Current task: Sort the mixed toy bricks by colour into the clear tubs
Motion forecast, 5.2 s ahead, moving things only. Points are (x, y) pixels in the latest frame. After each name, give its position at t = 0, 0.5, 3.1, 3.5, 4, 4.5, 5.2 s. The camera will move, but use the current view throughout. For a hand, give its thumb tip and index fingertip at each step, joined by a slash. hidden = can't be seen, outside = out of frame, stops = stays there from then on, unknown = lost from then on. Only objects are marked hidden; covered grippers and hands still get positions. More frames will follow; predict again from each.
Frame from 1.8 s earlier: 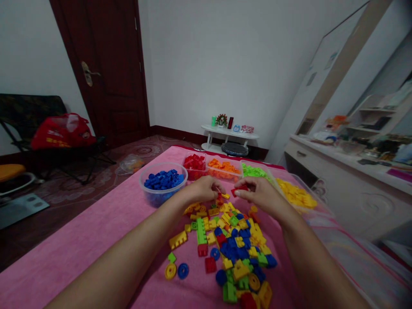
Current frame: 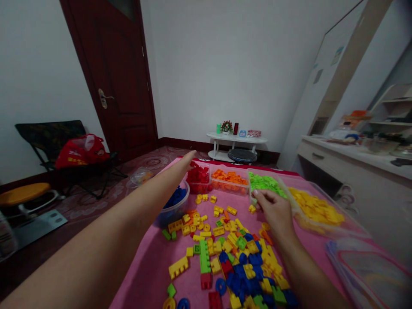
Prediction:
left hand: (198, 149)/(200, 156) (210, 181)/(206, 174) (224, 203)/(224, 199) (212, 174)/(216, 174) (228, 197)/(231, 196) (228, 228)/(234, 220) outside/(294, 295)
right hand: (255, 191)/(254, 197) (251, 191)/(250, 197) (247, 192)/(247, 197) (258, 187)/(258, 192) (260, 187)/(260, 192) (253, 254)/(242, 237) (250, 220)/(248, 215)

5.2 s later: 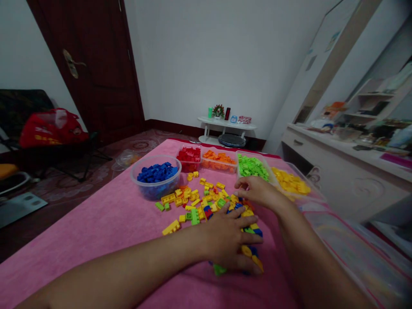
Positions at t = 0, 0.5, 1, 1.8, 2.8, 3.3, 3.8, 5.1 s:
square red brick: (205, 251) (205, 251) (205, 251) (196, 240) (199, 251) (214, 186) (202, 174) hidden
small red brick: (197, 238) (197, 238) (197, 238) (197, 238) (197, 238) (197, 238) (198, 241) (217, 187)
rounded red brick: (239, 283) (239, 283) (223, 223) hidden hidden (208, 258) (208, 258) (216, 193)
left hand: (263, 277)/(267, 241) (225, 189)/(230, 195) (222, 187)/(227, 186) (214, 184)/(218, 181) (218, 190)/(222, 188) (219, 166)/(223, 180) (209, 165)/(210, 169) (218, 168)/(227, 181)
right hand: (237, 192)/(235, 189) (228, 189)/(227, 190) (226, 230)/(221, 218) (197, 244)/(193, 246) (206, 247)/(198, 251) (220, 187)/(217, 185) (202, 234)/(198, 236) (224, 192)/(216, 197)

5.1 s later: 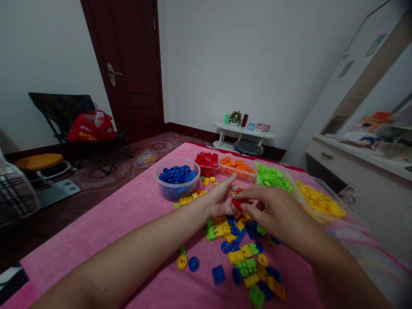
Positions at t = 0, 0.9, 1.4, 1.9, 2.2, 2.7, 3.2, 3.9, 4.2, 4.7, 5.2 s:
small red brick: (236, 196) (203, 148) hidden hidden hidden hidden hidden hidden hidden hidden hidden
rounded red brick: (239, 203) (205, 148) hidden hidden hidden hidden hidden hidden hidden hidden hidden
left hand: (238, 176)/(248, 191) (204, 126)/(204, 134) (221, 159)/(215, 158) (214, 141)/(214, 143) (217, 147)/(216, 146) (221, 184)/(219, 187) (204, 212)/(210, 214) (228, 164)/(228, 160) (240, 200)/(245, 199) (230, 197)/(235, 201) (228, 199)/(233, 198)
right hand: (247, 203)/(238, 207) (280, 173)/(272, 167) (283, 171)/(274, 166) (282, 171)/(275, 165) (277, 172)/(270, 169) (243, 202)/(233, 199) (242, 212)/(234, 210) (253, 198)/(247, 197) (260, 203)/(255, 200) (247, 215)/(240, 209) (270, 204)/(265, 200)

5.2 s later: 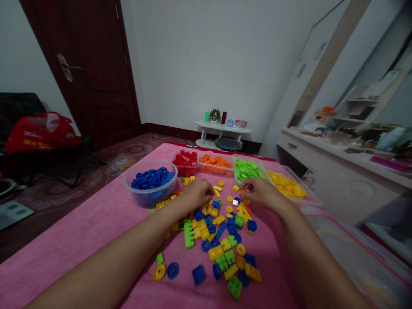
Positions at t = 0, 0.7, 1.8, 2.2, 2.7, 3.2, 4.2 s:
small orange brick: (243, 191) (244, 178) hidden hidden hidden hidden hidden
right hand: (245, 195)/(241, 192) (241, 183)/(240, 179) (230, 157)/(226, 157) (232, 163)/(229, 162) (217, 161)/(214, 161) (213, 156)/(212, 159) (216, 161)/(214, 161)

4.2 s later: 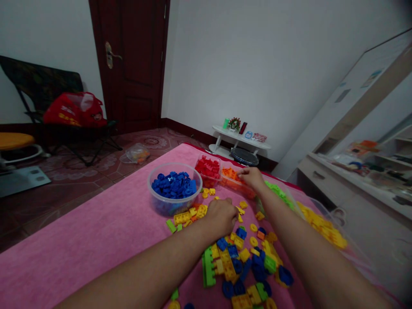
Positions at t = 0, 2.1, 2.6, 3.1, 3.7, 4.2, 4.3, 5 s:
handful of blue bricks: hidden hidden hidden hidden hidden (259, 242) (259, 237) (229, 195)
left hand: (235, 217)/(236, 219) (231, 217)/(238, 215) (242, 220)/(244, 216) (267, 264)/(272, 264) (245, 239)/(249, 234) (255, 227)/(253, 224) (259, 221)/(257, 222) (234, 187)/(240, 189)
right hand: (240, 177)/(237, 176) (274, 243)/(270, 238) (273, 238)/(271, 232) (273, 234)/(269, 226) (265, 284)/(253, 251) (270, 254)/(255, 231) (271, 242)/(258, 226) (237, 268)/(232, 251)

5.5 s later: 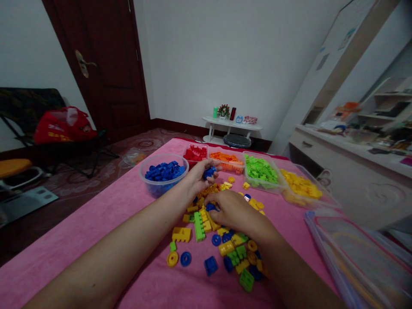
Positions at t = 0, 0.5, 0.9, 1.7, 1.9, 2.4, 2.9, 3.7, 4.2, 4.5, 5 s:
handful of blue bricks: (209, 173) (221, 185) (197, 154) hidden hidden hidden hidden hidden hidden hidden hidden
blue toy brick: hidden hidden hidden hidden hidden hidden hidden (248, 198) (247, 195) (246, 194) (235, 182)
left hand: (214, 161)/(218, 163) (225, 165)/(233, 177) (205, 140)/(211, 146) (199, 183)/(203, 181) (200, 197)/(204, 194) (194, 201)/(198, 198) (228, 179)/(232, 180) (233, 184)/(234, 188) (230, 181)/(231, 184) (230, 182)/(232, 185) (229, 171)/(237, 185)
right hand: (214, 212)/(205, 206) (227, 179)/(224, 169) (234, 169)/(233, 165) (213, 203)/(203, 199) (218, 197)/(212, 196) (244, 229)/(232, 224) (238, 225)/(231, 228) (262, 222)/(262, 216) (249, 203)/(246, 203) (246, 199)/(239, 195) (232, 183)/(229, 177)

